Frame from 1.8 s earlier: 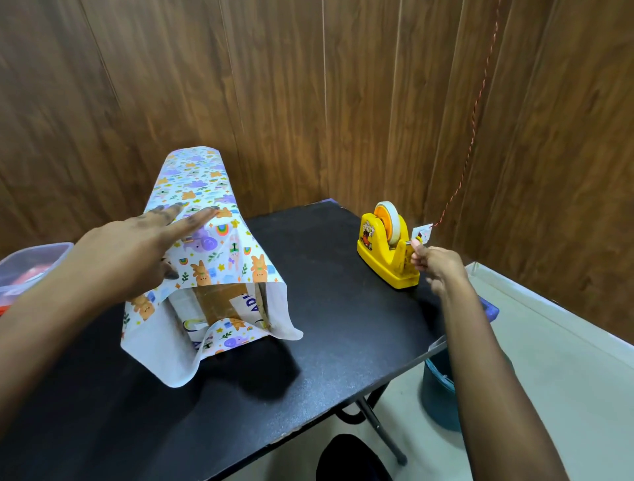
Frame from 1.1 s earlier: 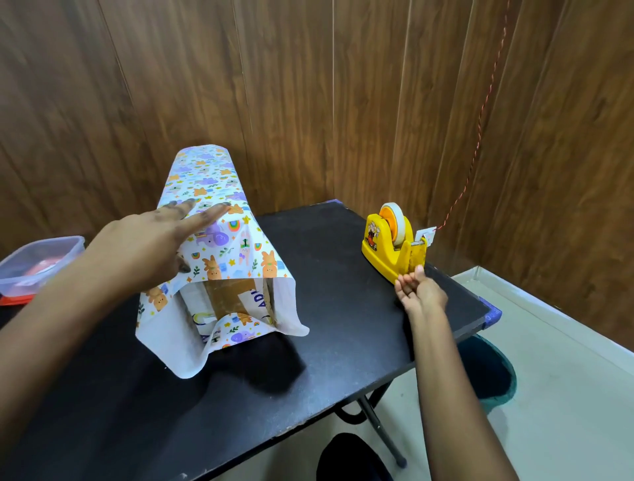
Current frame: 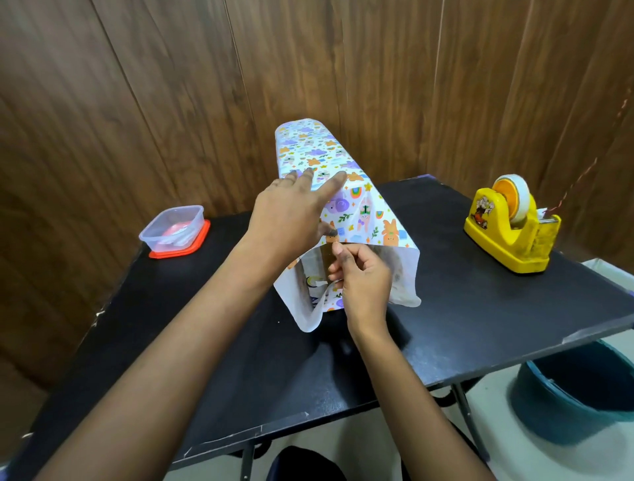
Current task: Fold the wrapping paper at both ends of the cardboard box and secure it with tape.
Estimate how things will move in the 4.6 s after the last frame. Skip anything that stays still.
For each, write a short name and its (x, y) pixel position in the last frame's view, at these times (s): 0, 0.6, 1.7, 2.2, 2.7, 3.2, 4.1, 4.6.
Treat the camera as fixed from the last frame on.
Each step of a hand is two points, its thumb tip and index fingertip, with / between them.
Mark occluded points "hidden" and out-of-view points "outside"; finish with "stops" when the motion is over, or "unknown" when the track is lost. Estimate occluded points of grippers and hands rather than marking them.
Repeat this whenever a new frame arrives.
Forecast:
cardboard box in patterned wrapping paper: (332, 210) (334, 211) (336, 210) (298, 221) (336, 234) (339, 235) (343, 230) (337, 231)
left hand: (339, 221)/(344, 158) (345, 221)/(345, 160) (345, 215)/(345, 158) (298, 216)/(273, 171) (304, 280)/(289, 250) (287, 250)/(308, 282) (274, 237)/(287, 268) (320, 227)/(321, 213)
right hand: (336, 243)/(330, 255) (337, 236)/(336, 262) (353, 249)/(353, 270) (396, 267)/(388, 279) (405, 213)/(389, 224) (406, 213)/(414, 259) (412, 196)/(420, 221) (355, 227)/(340, 212)

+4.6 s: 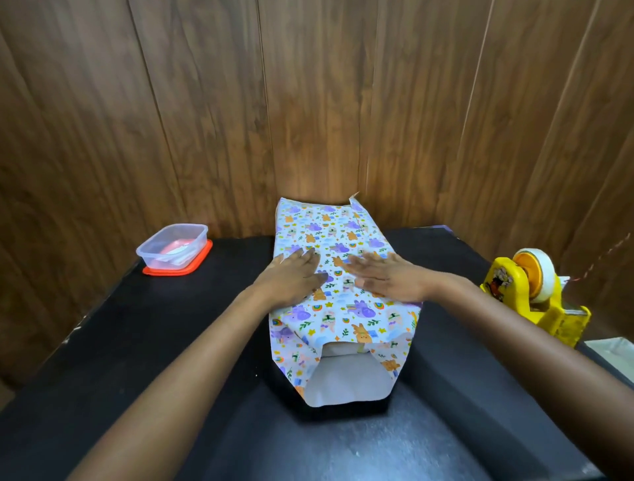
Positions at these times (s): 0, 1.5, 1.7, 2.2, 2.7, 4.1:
left hand: (319, 276)/(323, 260) (279, 312)/(289, 332) (286, 314)/(292, 325) (292, 324)/(291, 332) (295, 330)/(290, 334) (289, 334)/(284, 344)
right hand: (356, 282)/(343, 262) (412, 300)/(407, 315) (410, 300)/(405, 315) (404, 306)/(400, 317) (397, 317)/(391, 321) (384, 322)/(409, 345)

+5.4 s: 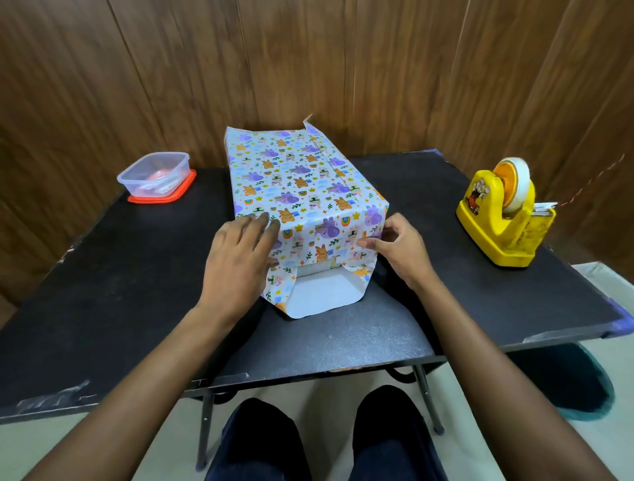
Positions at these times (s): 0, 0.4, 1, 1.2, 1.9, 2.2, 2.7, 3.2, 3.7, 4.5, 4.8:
piece of clear tape: hidden hidden hidden hidden hidden (535, 211) (536, 215) (537, 218) (536, 216) (341, 262) (327, 251)
left hand: (267, 267)/(270, 221) (263, 264)/(313, 215) (291, 253)/(337, 234) (288, 254)/(337, 232) (280, 260)/(334, 236) (267, 263)/(322, 234) (267, 260)/(323, 235) (268, 260)/(325, 233) (268, 263)/(322, 234) (281, 258)/(331, 235) (282, 262)/(329, 242)
right hand: (357, 242)/(376, 235) (359, 244)/(376, 233) (361, 246)/(374, 232) (394, 213)/(405, 203) (520, 198)/(529, 200) (538, 209)/(524, 211) (540, 210)/(527, 227) (539, 214)/(524, 225) (544, 213)/(526, 223) (346, 265)/(345, 273) (325, 262)/(322, 275)

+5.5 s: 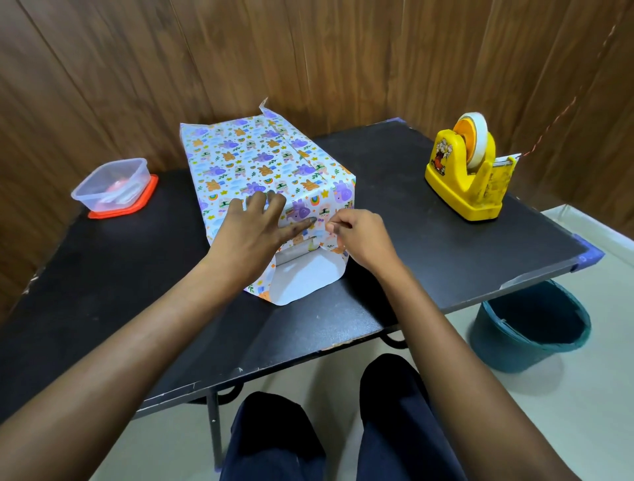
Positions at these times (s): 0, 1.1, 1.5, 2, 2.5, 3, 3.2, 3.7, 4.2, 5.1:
piece of clear tape: (326, 222) (342, 223) (339, 220) (334, 216) (339, 220) (345, 223) hidden hidden hidden hidden
left hand: (261, 247)/(307, 216) (257, 249)/(303, 216) (250, 249)/(295, 217) (255, 252)/(297, 218) (256, 249)/(298, 215) (251, 252)/(298, 220) (270, 240)/(319, 213) (262, 247)/(316, 215) (241, 252)/(298, 214) (249, 240)/(310, 205)
right hand: (335, 226)/(329, 232) (346, 220)/(345, 229) (339, 217)/(343, 228) (331, 212)/(344, 226) (335, 221)/(353, 218) (347, 225)/(349, 219) (360, 218)/(361, 214) (491, 149)/(494, 158) (498, 164)/(501, 175) (498, 175)/(495, 180)

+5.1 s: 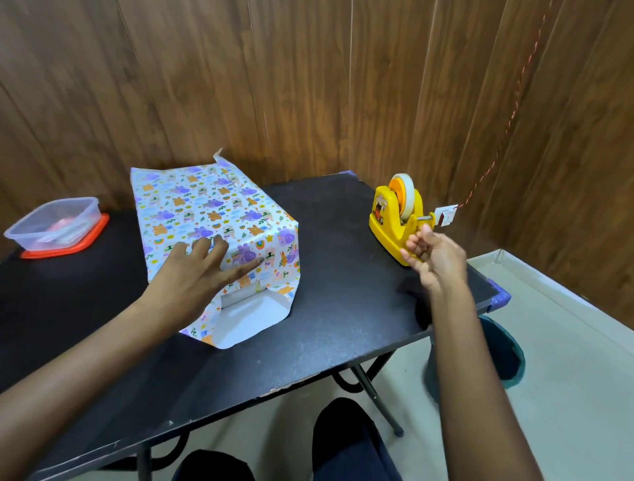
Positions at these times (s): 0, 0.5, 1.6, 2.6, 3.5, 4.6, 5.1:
cardboard box in patterned wrapping paper: (214, 236) (212, 236) (196, 238) (194, 238) (198, 236) stops
piece of clear tape: (423, 228) (217, 300) (183, 305) (184, 301) hidden hidden hidden
left hand: (192, 284)/(255, 250) (179, 310)/(224, 248) (185, 291)/(220, 238) (185, 291)/(220, 239) (173, 284)/(219, 238) (176, 292)/(219, 239) (186, 281)/(219, 239)
right hand: (421, 227)/(418, 232) (220, 301)/(217, 305) (187, 309)/(175, 298) (192, 303)/(184, 299) (212, 310)/(207, 318) (122, 343)/(176, 303) (220, 323)/(212, 298)

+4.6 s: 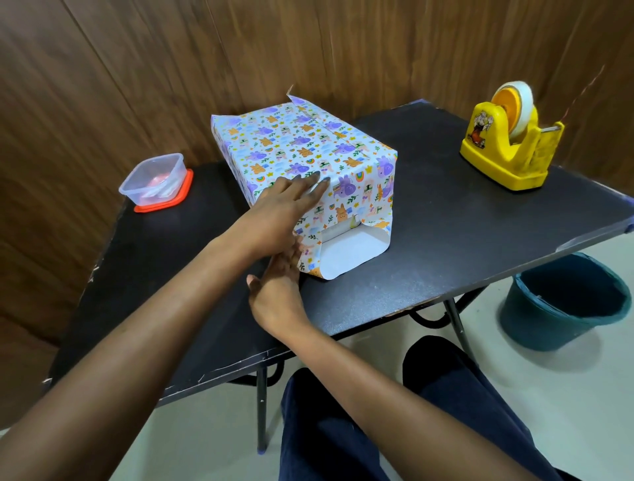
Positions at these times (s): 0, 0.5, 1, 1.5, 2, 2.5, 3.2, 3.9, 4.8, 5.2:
cardboard box in patterned wrapping paper: (309, 172) (307, 171) (304, 175) (303, 177) (304, 135) (284, 182) (268, 205) (330, 164) (332, 157) (331, 159)
left hand: (289, 226)/(327, 170) (298, 216)/(325, 172) (279, 217)/(271, 174) (268, 219)/(255, 182) (320, 214)/(320, 196) (346, 216)/(368, 205) (274, 298)/(303, 291) (265, 182)/(282, 186) (294, 205)/(301, 212) (308, 211)/(310, 219)
right hand: (251, 273)/(288, 238) (337, 253)/(323, 231) (391, 170)/(379, 199) (373, 176)/(372, 196) (361, 35)/(343, 73) (328, 151)/(319, 161) (328, 185)/(332, 195) (390, 145)/(383, 161) (393, 182)/(388, 187) (389, 203)/(387, 210)

